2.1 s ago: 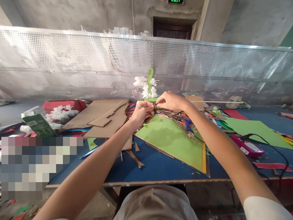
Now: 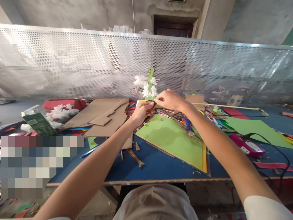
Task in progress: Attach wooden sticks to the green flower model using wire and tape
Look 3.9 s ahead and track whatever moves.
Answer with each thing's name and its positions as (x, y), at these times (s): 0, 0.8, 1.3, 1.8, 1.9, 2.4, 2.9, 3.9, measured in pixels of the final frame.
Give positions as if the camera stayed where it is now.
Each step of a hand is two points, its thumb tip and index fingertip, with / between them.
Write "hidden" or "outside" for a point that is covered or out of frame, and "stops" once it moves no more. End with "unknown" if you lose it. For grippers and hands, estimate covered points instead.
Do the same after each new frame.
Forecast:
long wooden stick with green end piece: (204, 104) (203, 105) (203, 104) (195, 101) (197, 102) (198, 103) (200, 101) (195, 100)
left hand: (156, 105)/(153, 108) (157, 106)/(155, 109) (157, 106)/(155, 109) (157, 104)/(156, 109) (157, 104)/(156, 109) (157, 103)/(155, 105) (157, 101)/(154, 108) (154, 106)/(152, 102)
right hand: (156, 102)/(159, 105) (156, 103)/(158, 105) (156, 104)/(160, 107) (161, 107)/(160, 109) (159, 106)/(158, 109) (162, 107)/(163, 110) (160, 103)/(154, 102) unknown

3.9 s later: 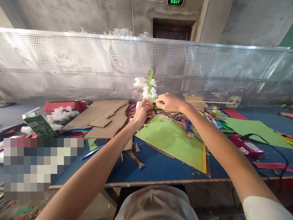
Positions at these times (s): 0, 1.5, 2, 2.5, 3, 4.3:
left hand: (154, 108)/(152, 104) (155, 107)/(153, 104) (153, 107)/(150, 104) (153, 110)/(152, 105) (150, 109)/(151, 102) (156, 102)/(153, 105)

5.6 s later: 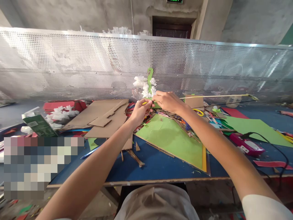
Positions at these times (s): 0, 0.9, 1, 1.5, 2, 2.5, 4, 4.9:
long wooden stick with green end piece: (197, 97) (197, 98) (197, 98) (199, 99) (197, 101) (197, 101) (195, 103) (194, 106)
left hand: (154, 101)/(150, 104) (154, 100)/(153, 105) (154, 101)/(152, 106) (154, 104)/(151, 105) (157, 105)/(154, 107) (158, 105)/(153, 105) (153, 105)/(149, 104) (150, 105)/(150, 103)
right hand: (159, 100)/(154, 102) (156, 102)/(151, 101) (156, 104)/(150, 102) (156, 104)/(153, 107) (155, 101)/(155, 102) (156, 102)/(157, 104) (155, 105)/(153, 105) (156, 103)/(152, 104)

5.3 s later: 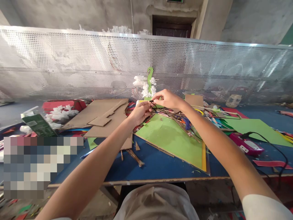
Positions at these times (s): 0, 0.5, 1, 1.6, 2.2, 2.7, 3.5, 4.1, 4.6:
right hand: (155, 102)/(151, 103) (155, 103)/(151, 104) (155, 100)/(160, 105) (155, 100)/(160, 106) (149, 99)/(155, 102) (152, 103)/(151, 106) (155, 101)/(153, 102) (155, 103)/(158, 107) (158, 104)/(158, 108)

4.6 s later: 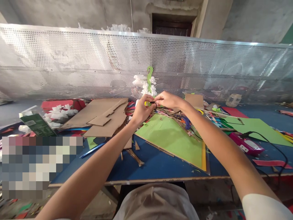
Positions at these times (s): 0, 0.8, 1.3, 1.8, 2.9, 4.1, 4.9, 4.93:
left hand: (157, 105)/(154, 101) (149, 106)/(148, 101) (153, 108)/(151, 102) (150, 106)/(150, 100) (154, 99)/(150, 102) (153, 106)/(152, 100) (155, 100)/(149, 102) (155, 100)/(149, 102)
right hand: (158, 103)/(158, 107) (154, 103)/(159, 107) (154, 103)/(151, 102) (155, 101)/(153, 103) (156, 102)/(161, 105) (155, 101)/(153, 103) (154, 105)/(154, 108) (153, 105)/(154, 107)

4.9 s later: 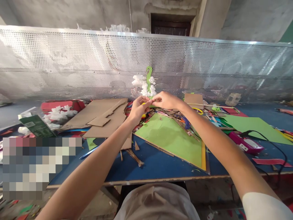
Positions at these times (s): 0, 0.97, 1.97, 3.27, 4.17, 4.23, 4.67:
long wooden stick with green end piece: (192, 104) (193, 104) (193, 103) (189, 99) (183, 97) (182, 97) (188, 106)
left hand: (154, 100)/(148, 102) (156, 104)/(154, 103) (156, 107)/(151, 108) (155, 106)/(152, 108) (155, 106)/(155, 108) (156, 106)/(155, 108) (149, 101)/(148, 104)
right hand: (153, 105)/(153, 108) (155, 102)/(161, 106) (155, 107)/(154, 107) (155, 107)/(156, 106) (155, 106)/(156, 105) (155, 106)/(156, 105) (153, 102)/(151, 101)

